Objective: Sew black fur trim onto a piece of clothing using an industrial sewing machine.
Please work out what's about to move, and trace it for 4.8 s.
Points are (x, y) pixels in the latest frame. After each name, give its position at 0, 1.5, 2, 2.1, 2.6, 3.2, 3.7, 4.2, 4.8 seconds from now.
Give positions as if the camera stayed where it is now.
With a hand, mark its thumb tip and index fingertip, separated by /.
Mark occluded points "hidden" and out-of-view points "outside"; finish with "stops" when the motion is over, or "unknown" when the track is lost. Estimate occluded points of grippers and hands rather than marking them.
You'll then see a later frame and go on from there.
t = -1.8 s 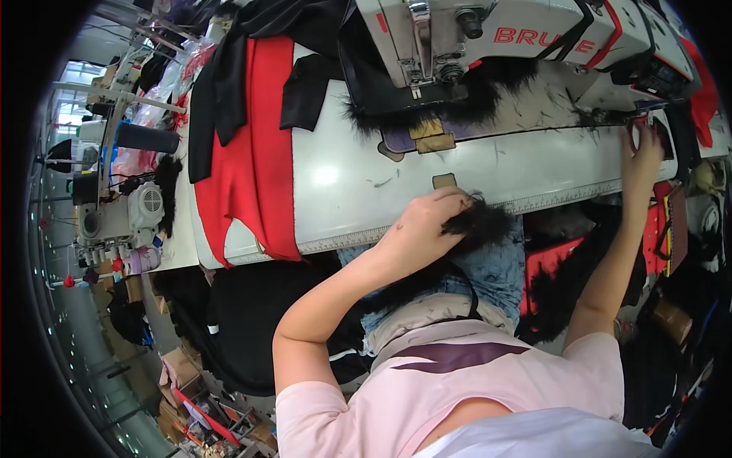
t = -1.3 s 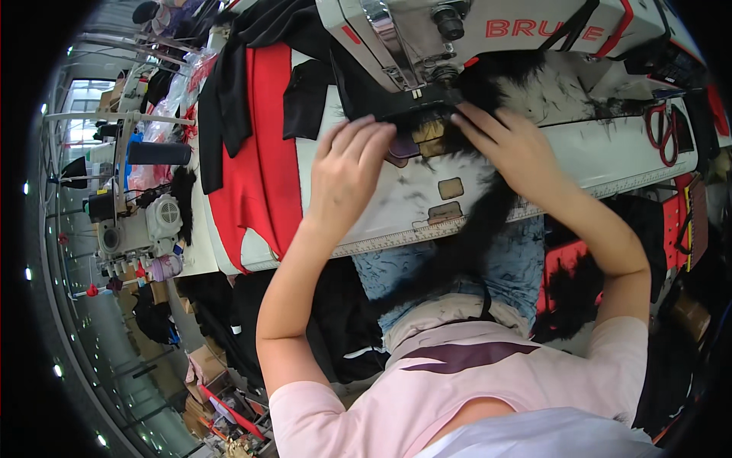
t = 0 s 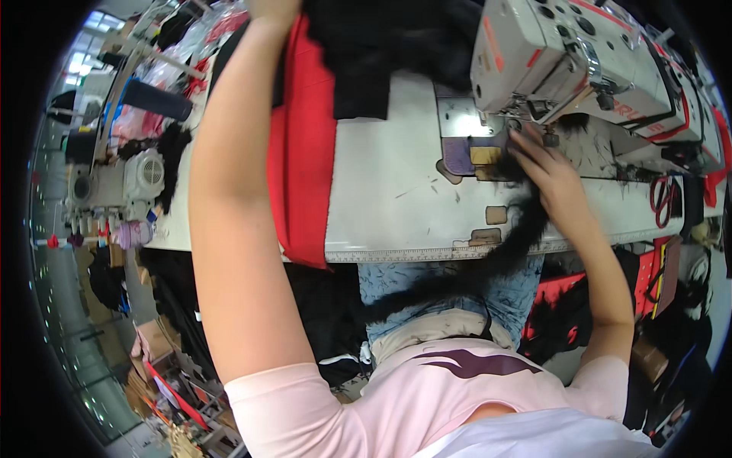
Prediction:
black fur-edged garment: (383, 34) (305, 92) (342, 98) (318, 91) (340, 141) (348, 99) (330, 91) (328, 113) (374, 113)
black fur trim strip: (520, 235) (503, 242) (502, 256) (505, 259) (458, 273) (472, 271) (509, 259) (482, 263) (514, 255)
left hand: outside (360, 151)/(367, 123) (399, 180)/(404, 171) (408, 124)/(415, 111) (394, 36)/(396, 29) outside (343, 110)/(342, 99) (275, 155)/(272, 150) (356, 50)/(358, 40)
right hand: (542, 173)/(516, 148) (566, 135)/(561, 118) (483, 175)/(457, 149) (469, 175)/(443, 151) (432, 238)/(422, 221) (440, 202)/(432, 185) (516, 164)/(525, 129) (492, 204)/(479, 173) (512, 182)/(485, 148)

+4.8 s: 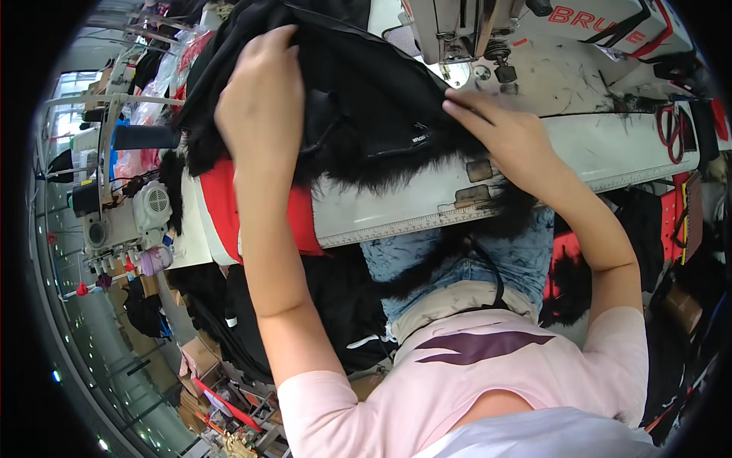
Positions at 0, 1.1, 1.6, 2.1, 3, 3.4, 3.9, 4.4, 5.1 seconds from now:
black fur-edged garment: (332, 97) (311, 82) (310, 75) (308, 69) (308, 76) stops
black fur trim strip: (509, 212) (492, 229) (511, 215) (538, 194) (532, 188) (535, 190) (533, 187) stops
left hand: (286, 45)/(288, 36) (409, 115)/(428, 91) (424, 74)/(421, 72) (431, 97)/(428, 79) (434, 127)/(436, 102) (437, 126)/(440, 99) (437, 104)/(434, 95) (437, 99)/(437, 89) (438, 105)/(439, 91)
right hand: (493, 133)/(452, 104) (447, 164)/(423, 141) (483, 128)/(457, 97) (503, 129)/(492, 120) (490, 103)/(471, 87) (500, 97)/(476, 85) (487, 114)/(460, 95) (491, 90)/(470, 82) (487, 107)/(461, 86)

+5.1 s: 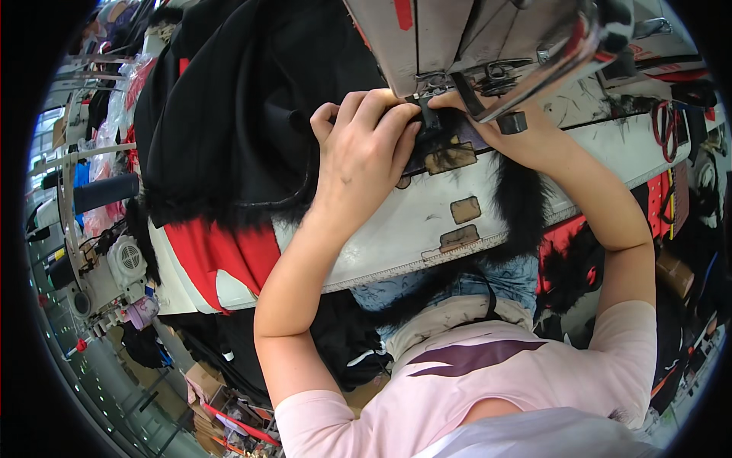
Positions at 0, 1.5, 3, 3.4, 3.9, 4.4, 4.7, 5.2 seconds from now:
black fur-edged garment: (252, 114) (249, 115) (252, 110) (238, 104) (238, 108) stops
left hand: (410, 128)/(411, 113) (403, 136)/(412, 117) (406, 150)/(412, 123) (405, 138)/(410, 112) (400, 123)/(404, 101) (404, 121)/(403, 100) (406, 117)/(406, 97) (403, 110)/(402, 87)
right hand: (468, 124)/(437, 103) (479, 126)/(446, 113) (451, 134)/(439, 110) (452, 123)/(434, 107) (468, 110)/(461, 98) (451, 99)/(438, 87) (451, 93)/(437, 81) (461, 82)/(437, 75)

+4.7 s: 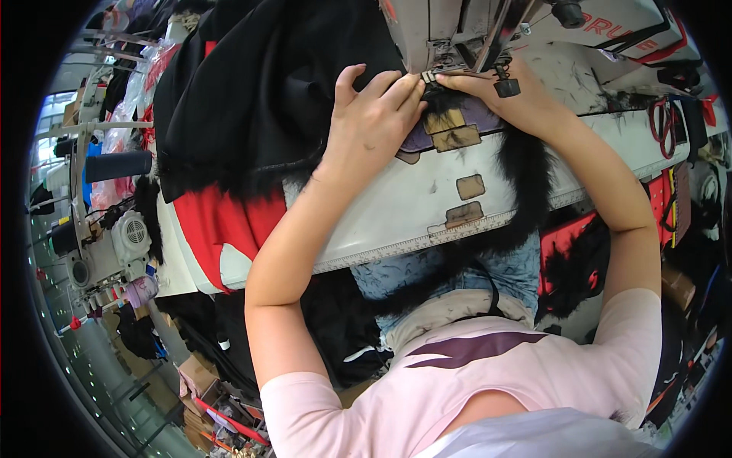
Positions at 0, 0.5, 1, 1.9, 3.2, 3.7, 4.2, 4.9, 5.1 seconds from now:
black fur-edged garment: (263, 92) (260, 92) (255, 87) (269, 82) (275, 81) (278, 81) (272, 89) stops
black fur trim strip: (528, 200) (526, 200) (526, 219) (456, 220) (450, 218) (449, 219) (448, 223) (445, 219) (445, 218)
left hand: (416, 106)/(417, 87) (414, 99)/(414, 79) (403, 111)/(403, 99) (398, 122)/(409, 103) (400, 111)/(409, 89) (399, 114)/(410, 91) (401, 115)/(412, 89) (394, 116)/(408, 95) (383, 114)/(397, 93)
right hand: (458, 85)/(445, 75) (467, 78)/(445, 71) (466, 137)/(465, 121) (464, 106)/(434, 90) (472, 99)/(472, 92) (473, 107)/(452, 88) (483, 103)/(458, 83) (470, 101)/(458, 75) (482, 107)/(477, 101)

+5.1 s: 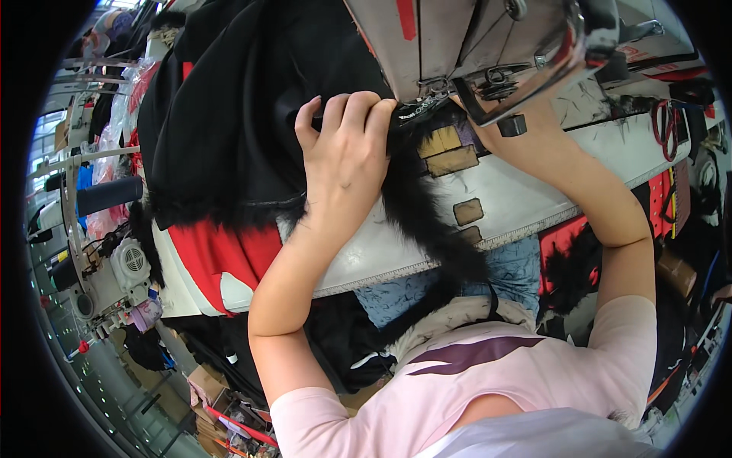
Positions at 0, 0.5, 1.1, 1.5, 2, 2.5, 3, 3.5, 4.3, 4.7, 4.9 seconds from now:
black fur trim strip: (443, 240) (445, 246) (440, 246) (441, 243) (440, 245) (438, 250) (431, 250) (422, 266) stops
left hand: (373, 133)/(387, 109) (385, 142)/(404, 105) (376, 136)/(404, 105) (387, 124)/(405, 101) (383, 133)/(398, 107) (403, 137)/(415, 109) (392, 142)/(405, 115) (361, 204)/(366, 171) (406, 154)/(419, 118) (408, 142)/(421, 116) (406, 149)/(418, 123)
right hand: (479, 119)/(474, 113) (475, 110)/(476, 106) (468, 110)/(457, 99) (475, 105)/(453, 85) (477, 104)/(480, 98) (473, 125)/(447, 99) (476, 121)/(457, 107) (473, 121)/(449, 99) (479, 123)/(441, 100) (488, 131)/(428, 104) (486, 129)/(428, 104)

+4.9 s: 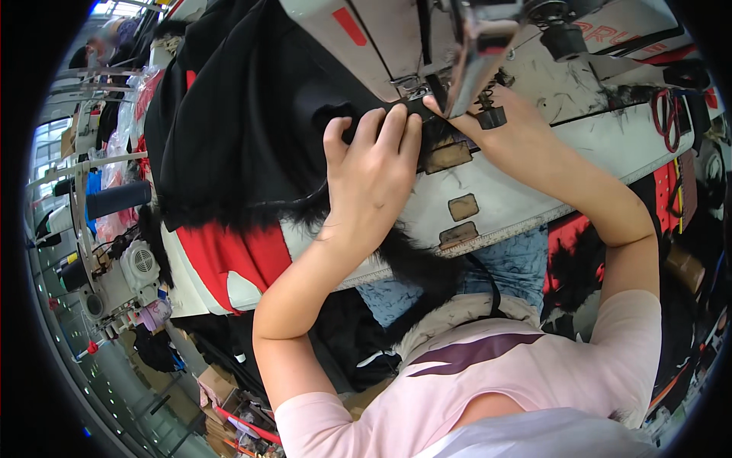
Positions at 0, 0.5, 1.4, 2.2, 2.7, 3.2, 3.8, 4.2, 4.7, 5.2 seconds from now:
black fur trim strip: (414, 261) (413, 260) (409, 255) (408, 256) (404, 256) (396, 249) (387, 246) (393, 250) (383, 252) (375, 256)
left hand: (401, 148)/(411, 122) (391, 147)/(398, 119) (391, 126)/(399, 104) (405, 143)/(416, 113) (395, 147)/(403, 123) (388, 142)/(399, 113) (379, 138)/(390, 111) (391, 152)/(401, 122) (371, 167)/(387, 138) (355, 227)/(351, 205)
right hand: (480, 125)/(420, 103) (460, 121)/(437, 99) (475, 124)/(462, 106) (488, 114)/(454, 85) (477, 127)/(432, 92) (471, 136)/(442, 94) (465, 119)/(427, 82) (462, 109)/(450, 92) (466, 114)/(414, 91) (458, 114)/(409, 93)

